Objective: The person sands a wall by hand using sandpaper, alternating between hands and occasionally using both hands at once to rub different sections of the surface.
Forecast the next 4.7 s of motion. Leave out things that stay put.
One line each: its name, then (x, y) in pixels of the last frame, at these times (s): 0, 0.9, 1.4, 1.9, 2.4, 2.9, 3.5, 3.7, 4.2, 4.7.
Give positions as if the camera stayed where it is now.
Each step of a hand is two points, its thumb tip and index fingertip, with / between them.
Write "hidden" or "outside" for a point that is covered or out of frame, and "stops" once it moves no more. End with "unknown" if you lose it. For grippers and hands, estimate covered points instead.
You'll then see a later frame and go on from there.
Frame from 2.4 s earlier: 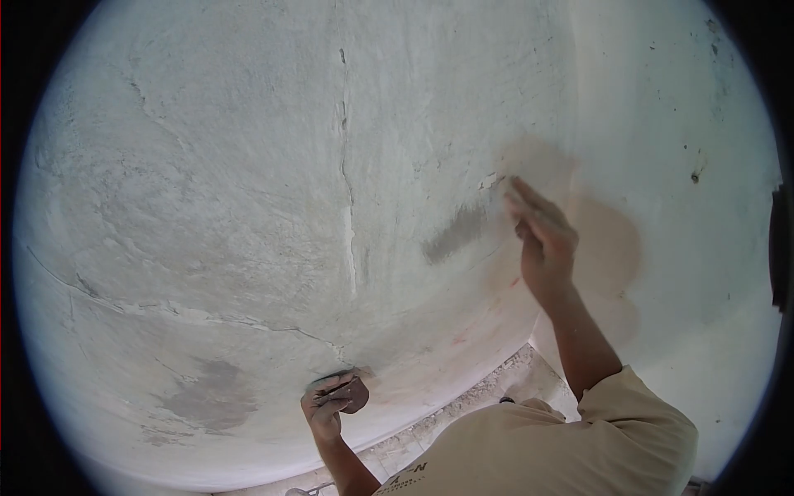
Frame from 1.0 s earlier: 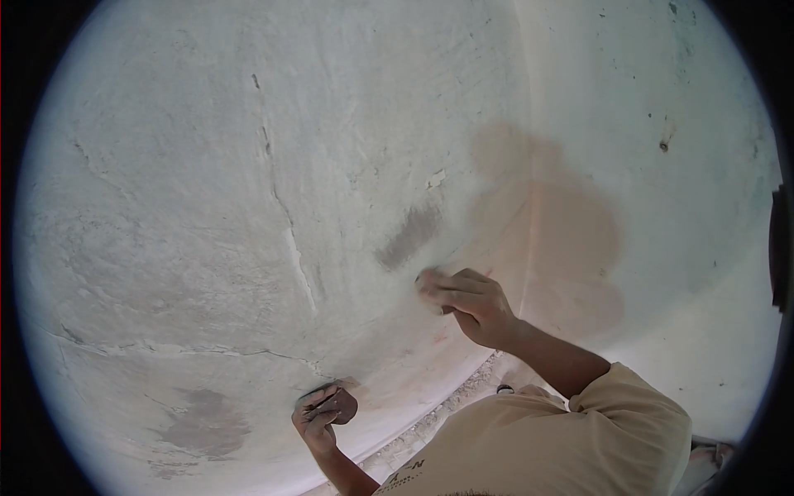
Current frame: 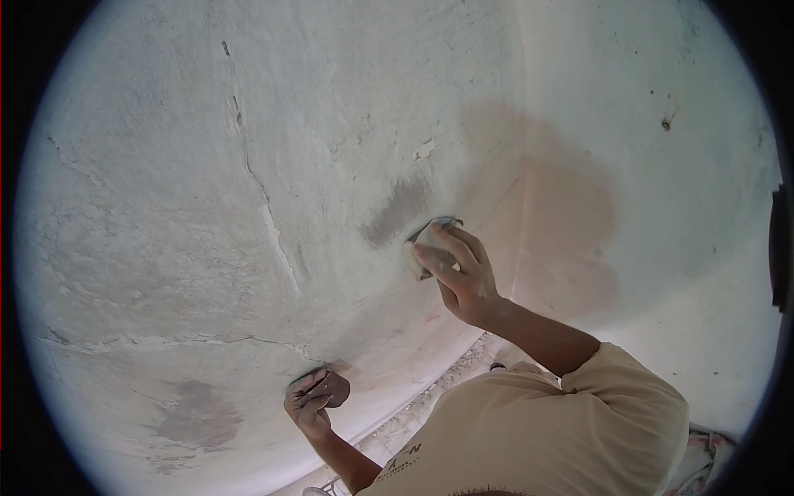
worn brown sandpaper with white patches: (432, 246) (475, 217) (506, 156) (504, 192) (508, 191) (510, 181) (508, 193) (507, 194) (507, 190) (528, 171)
right hand: (446, 262)/(424, 241) (451, 258)/(469, 215) (490, 191)/(503, 154) (481, 216)/(500, 188) (495, 200)/(506, 178) (515, 191)/(508, 178) (517, 190)/(518, 186) (517, 190)/(518, 184) (499, 198)/(510, 183) (522, 179)/(529, 175)

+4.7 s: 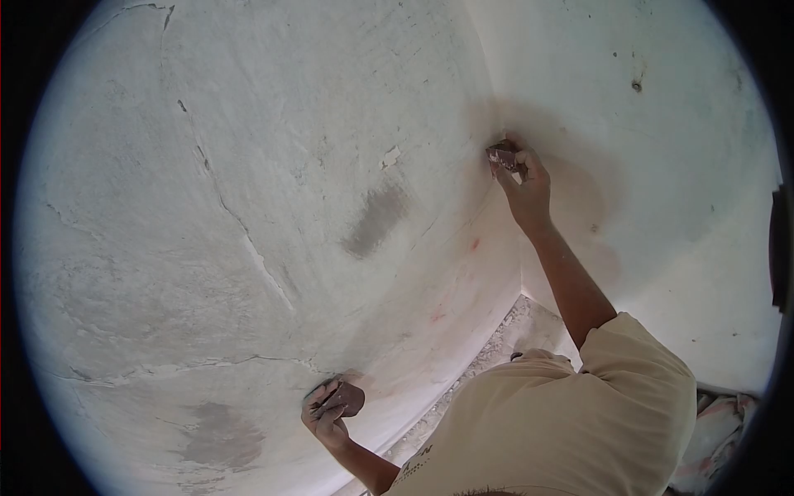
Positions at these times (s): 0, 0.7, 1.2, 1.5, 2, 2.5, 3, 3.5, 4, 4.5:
worn brown sandpaper with white patches: (504, 156) (491, 163) (503, 151) (475, 206) (527, 306) (569, 430) (666, 427) (683, 396) (706, 355) (708, 323)
folded reddish-brown sandpaper: (346, 398) (346, 399) (345, 399) (346, 400) (346, 405) (404, 431) (487, 449) (623, 437) (670, 373) (683, 331)
left hand: (338, 414)/(320, 386) (338, 415)/(320, 387) (336, 415)/(321, 386) (337, 414)/(322, 387) (340, 419)/(331, 387) (394, 435)/(387, 408) (477, 453)/(474, 436) (617, 439)/(633, 424) (664, 375)/(680, 370) (676, 332)/(698, 324)
right hand: (499, 166)/(505, 161) (491, 168)/(502, 170) (499, 157)/(513, 166) (482, 208)/(494, 216) (522, 314)/(530, 311) (585, 430)/(587, 429) (687, 429)/(687, 412) (683, 407)/(685, 393) (709, 367)/(707, 354) (706, 329)/(708, 322)

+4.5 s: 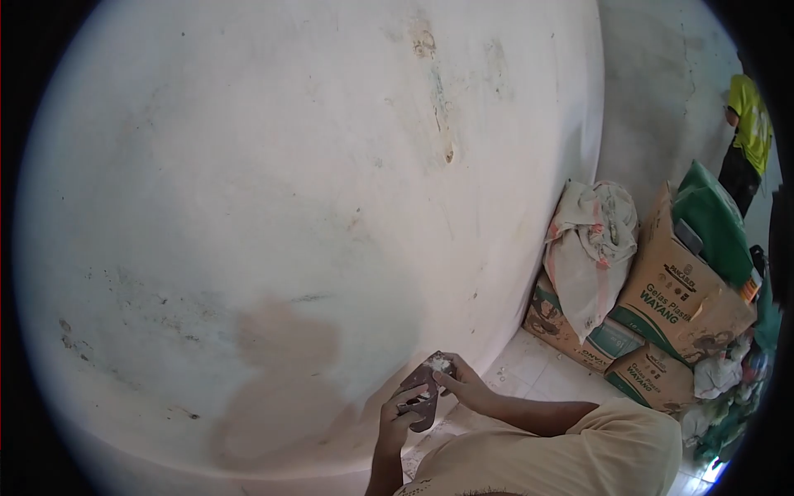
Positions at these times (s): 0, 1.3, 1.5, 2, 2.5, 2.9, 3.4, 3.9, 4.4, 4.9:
worn brown sandpaper with white patches: (431, 370) (388, 386) (357, 401) (326, 421) (327, 424) (327, 424) (328, 423) (329, 423) (331, 424) (324, 418)
folded reddish-brown sandpaper: (423, 408) (425, 430) (424, 411) (515, 205) (472, 167) (463, 171) (459, 188) (463, 183) (455, 197) (450, 278)
left hand: (420, 418)/(425, 386) (405, 428)/(390, 403) (371, 435)/(361, 420) (320, 424)/(308, 440) (311, 431)/(307, 442) (314, 431)/(307, 438) (317, 428)/(308, 437) (315, 428)/(302, 433) (315, 429)/(300, 433) (318, 414)/(309, 437)
right hand: (434, 375)/(436, 358) (427, 440)/(409, 430) (430, 424)/(416, 413) (514, 228)/(507, 197) (486, 197)/(467, 155) (476, 200)/(458, 159) (460, 214)/(455, 171) (459, 218)/(453, 172) (450, 225)/(447, 181) (439, 298)/(443, 266)

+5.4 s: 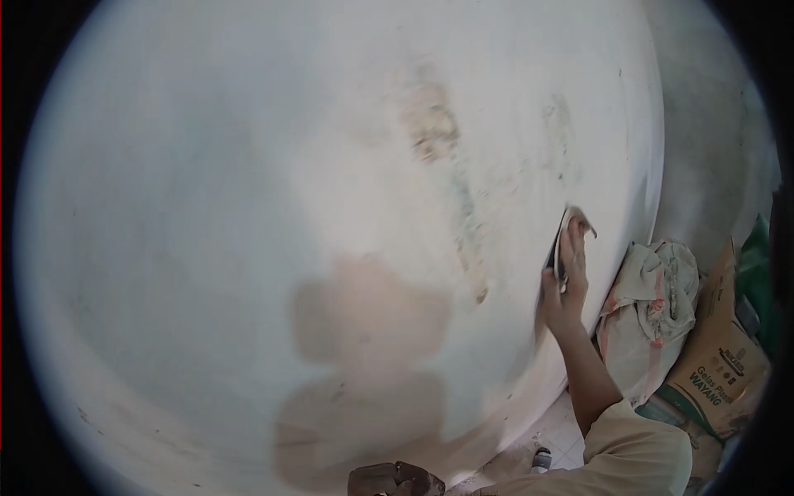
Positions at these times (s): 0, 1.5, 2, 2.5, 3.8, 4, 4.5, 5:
worn brown sandpaper with white patches: (396, 480) hidden (433, 429) (437, 437) (428, 450) stops
folded reddish-brown sandpaper: (567, 242) hidden (593, 245) (585, 272) outside outside (575, 19) (586, 75)

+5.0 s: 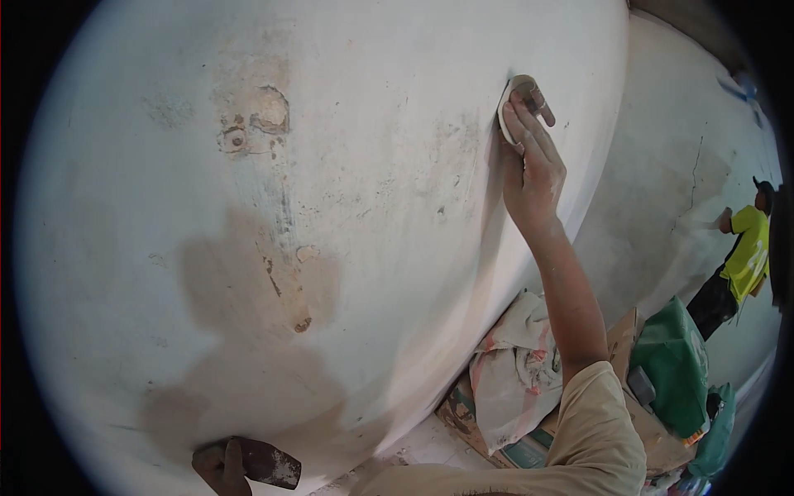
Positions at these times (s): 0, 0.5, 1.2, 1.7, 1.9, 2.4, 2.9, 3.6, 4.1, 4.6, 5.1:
worn brown sandpaper with white patches: (258, 463) (260, 464) (254, 465) (255, 466) (253, 467) (255, 468) (244, 447) stops
folded reddish-brown sandpaper: (520, 107) (472, 249) (406, 360) (411, 349) (418, 340) (468, 288) (473, 284) (467, 292) (469, 289) (524, 222) (527, 216)
right hand: (516, 141)/(509, 107) (454, 277)/(462, 246) (386, 390)/(391, 364) (381, 377)/(415, 340) (388, 364)/(419, 330) (451, 304)/(476, 278) (450, 303)/(475, 278) (443, 311)/(464, 285) (447, 310)/(469, 282) (514, 247)/(516, 228) (515, 237)/(512, 221)

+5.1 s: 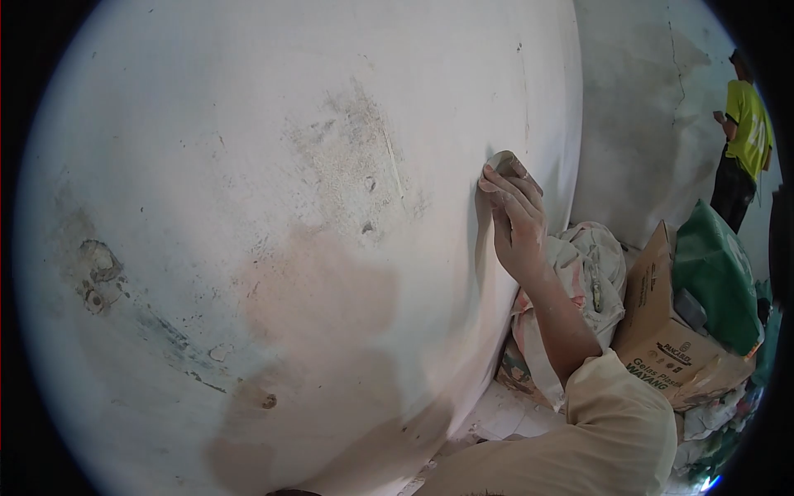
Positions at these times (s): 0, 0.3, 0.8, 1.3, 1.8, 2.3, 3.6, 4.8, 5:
worn brown sandpaper with white patches: (293, 492) (310, 494) outside outside outside outside outside outside outside
folded reddish-brown sandpaper: (505, 172) (494, 216) (501, 240) (447, 267) (415, 365) (436, 304) (387, 421) (306, 471) (334, 490)
left hand: (269, 488)/outside (274, 484)/outside (274, 487)/outside (275, 487)/outside (276, 490)/outside (275, 492)/outside outside outside outside
right hand: (500, 201)/(488, 185) (483, 245)/(474, 230) (494, 270)/(488, 260) (425, 297)/(416, 281) (395, 395)/(387, 393) (415, 339)/(406, 328) (385, 446)/(376, 423) (307, 483)/(281, 476) outside

